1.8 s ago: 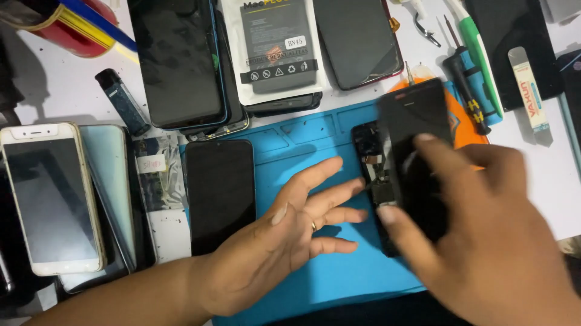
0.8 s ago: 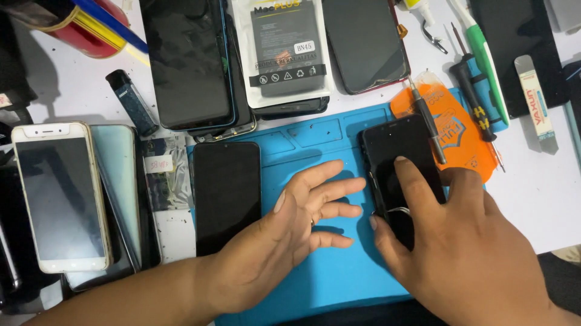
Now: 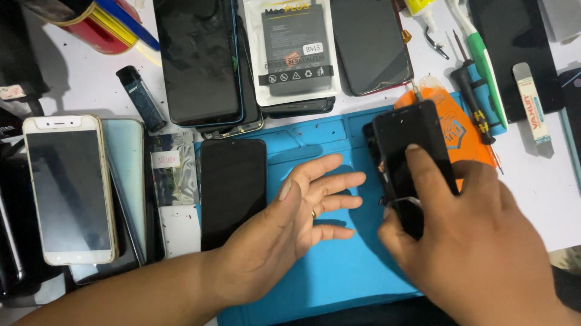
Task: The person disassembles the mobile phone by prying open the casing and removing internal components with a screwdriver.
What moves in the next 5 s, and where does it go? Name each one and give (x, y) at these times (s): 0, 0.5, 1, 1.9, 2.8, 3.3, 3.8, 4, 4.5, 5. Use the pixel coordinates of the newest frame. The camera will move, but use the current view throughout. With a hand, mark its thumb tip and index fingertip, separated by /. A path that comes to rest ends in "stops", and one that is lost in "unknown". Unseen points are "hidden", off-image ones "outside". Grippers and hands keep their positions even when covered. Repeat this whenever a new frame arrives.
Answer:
opened black phone with loose screen: (415, 165) (384, 36) (366, 30) (395, 50) stops
black smartphone: (515, 54) (515, 54) (515, 54) (512, 53) (542, 65) (549, 69) (564, 79) (416, 174) (349, 197) (353, 201)
flat metal Yaxun pry tool: (533, 109) (533, 109) (533, 109) (531, 118) (536, 108) (543, 112) (559, 120) (428, 212) (360, 239) (364, 246)
left hand: (287, 182)/(344, 160) (278, 183)/(332, 161) (279, 181)/(334, 163) (284, 180)/(336, 162) (286, 182)/(338, 164) (286, 181)/(338, 161) (296, 193)/(339, 163) (345, 245)/(343, 169) (350, 238)/(332, 197) (354, 244)/(346, 189)
right hand: (394, 216)/(417, 147) (371, 94)/(397, 31) (343, 69)/outside (512, 86)/(550, 53) (552, 56)/(572, 89) unknown

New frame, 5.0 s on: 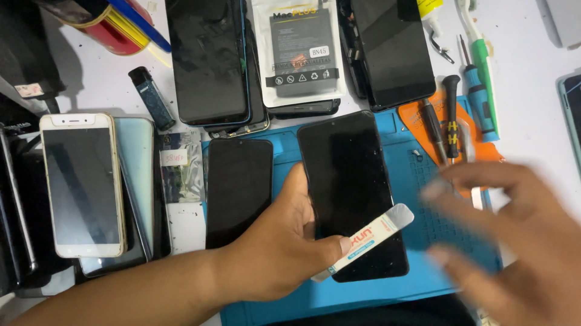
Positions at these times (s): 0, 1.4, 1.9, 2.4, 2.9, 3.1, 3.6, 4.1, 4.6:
black smartphone: (352, 197) (374, 243) (397, 233) (399, 221) (394, 225) (393, 224) (393, 223) (391, 222) (381, 227)
flat metal Yaxun pry tool: (363, 242) (469, 206) (487, 187) (496, 192) (537, 255) (516, 276) (505, 275) (500, 278) (507, 283)
left hand: (353, 240)/(346, 185) (369, 264)/(381, 195) (360, 317)/(388, 200) (359, 244)/(384, 214) (354, 248)/(376, 214) (355, 248)/(376, 213) (356, 249)/(375, 211) (354, 249)/(378, 211) (351, 244)/(376, 206)
right hand: (435, 254)/(426, 190) (442, 225)/(428, 176) (467, 182)/(457, 164) (480, 202)/(457, 183) (549, 268)/(547, 271) (517, 301)/(529, 275) (513, 281)/(489, 251) (501, 281)/(484, 248) (499, 267)/(469, 226)

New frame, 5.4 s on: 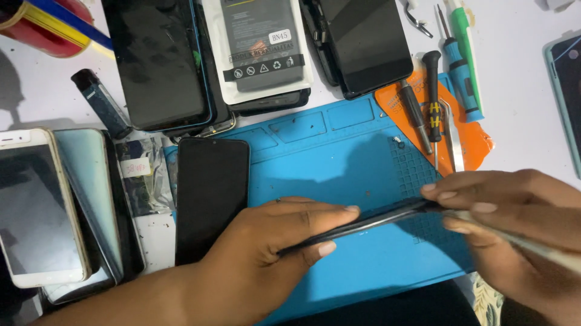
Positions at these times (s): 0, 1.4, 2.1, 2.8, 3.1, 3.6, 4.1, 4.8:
black smartphone: (360, 224) (351, 226) (350, 236) (348, 222) (333, 235) (326, 270) (329, 271) (342, 275)
flat metal Yaxun pry tool: (517, 241) (433, 277) (464, 270) (484, 229) (470, 253) (473, 252) (476, 245) (478, 255)
left hand: (328, 246)/(351, 207) (327, 249)/(350, 211) (331, 256)/(353, 214) (332, 246)/(325, 226) (310, 215)/(310, 213) (317, 217)/(334, 227) (324, 225)/(339, 231) (335, 282)/(354, 255)
right hand: (451, 217)/(439, 198) (414, 260)/(404, 242) (429, 269)/(404, 237) (416, 228)/(442, 214) (396, 242)/(400, 224) (395, 261)/(393, 256) (406, 230)/(414, 220) (407, 246)/(402, 230)

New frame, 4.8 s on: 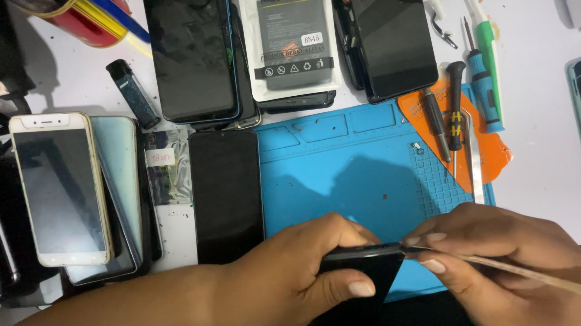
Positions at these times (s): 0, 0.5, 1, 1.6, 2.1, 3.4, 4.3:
black smartphone: (365, 276) (362, 277) (364, 284) (382, 269) (386, 258) (372, 250) (379, 233)
flat metal Yaxun pry tool: (499, 265) (460, 304) (492, 239) (508, 212) (513, 246) (487, 282) (518, 265)
left hand: (364, 282)/(374, 259) (368, 299)/(376, 251) (364, 324)/(379, 266) (362, 311)/(394, 221) (357, 285)/(394, 224) (356, 272)/(392, 216) (343, 282)/(377, 214)
right hand: (425, 253)/(422, 237) (426, 316)/(392, 263) (416, 258)/(405, 246) (447, 228)/(442, 210) (460, 254)/(454, 233) (458, 286)/(417, 237) (451, 253)/(467, 241)

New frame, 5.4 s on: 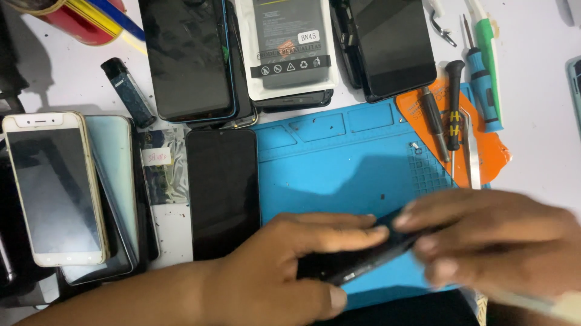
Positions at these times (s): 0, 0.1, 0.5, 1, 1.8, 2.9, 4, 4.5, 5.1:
black smartphone: (372, 252) (374, 248) (384, 241) (385, 241) (377, 241) (371, 235) (353, 250) (347, 251) (344, 255)
flat metal Yaxun pry tool: (508, 299) (463, 299) (525, 277) (526, 276) (506, 283) (498, 278) (382, 293) (370, 291) (366, 281)
left hand: (340, 292)/(376, 229) (338, 290)/(376, 227) (337, 284)/(379, 226) (338, 286)/(380, 229) (338, 285)/(374, 228) (340, 263)/(375, 219) (355, 264)/(374, 234) (351, 271)/(371, 226) (354, 277)/(373, 227)
right hand: (428, 277)/(431, 258) (419, 279)/(411, 263) (463, 275)/(470, 255) (469, 280)/(462, 252) (436, 263)/(445, 245) (420, 261)/(421, 238) (388, 321)/(372, 294) (390, 305)/(363, 264) (383, 315)/(352, 270)

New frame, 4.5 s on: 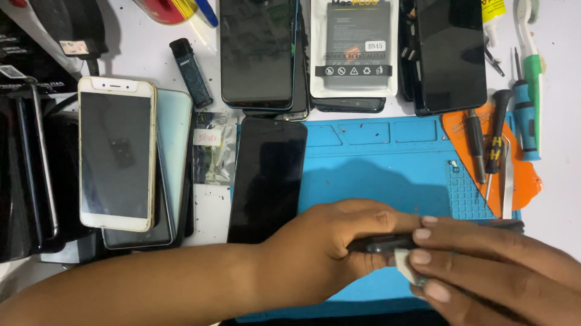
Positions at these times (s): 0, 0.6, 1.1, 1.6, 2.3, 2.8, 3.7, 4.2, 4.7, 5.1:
black smartphone: (395, 241) (390, 244) (408, 230) (420, 208) (408, 195) (411, 209) (415, 209) (421, 208) (438, 214) (449, 225)
flat metal Yaxun pry tool: (418, 279) (413, 270) (540, 294) (565, 201) (470, 225) (467, 235) (473, 245) (478, 244) (509, 240) (530, 244)
left hand: (395, 260)/(422, 220) (396, 266)/(422, 222) (402, 258)/(422, 211) (385, 216)/(388, 206) (395, 222)/(399, 224) (399, 233)/(409, 215) (356, 194)/(383, 164) (358, 188)/(386, 168) (370, 200)/(399, 203) (376, 212)/(395, 226)
right hand: (435, 294)/(414, 253) (424, 304)/(404, 256) (493, 277)/(489, 252) (527, 207)/(509, 176) (425, 270)/(449, 181) (435, 288)/(448, 195) (429, 285)/(455, 207) (436, 288)/(462, 198) (461, 284)/(481, 194) (475, 287)/(487, 192)

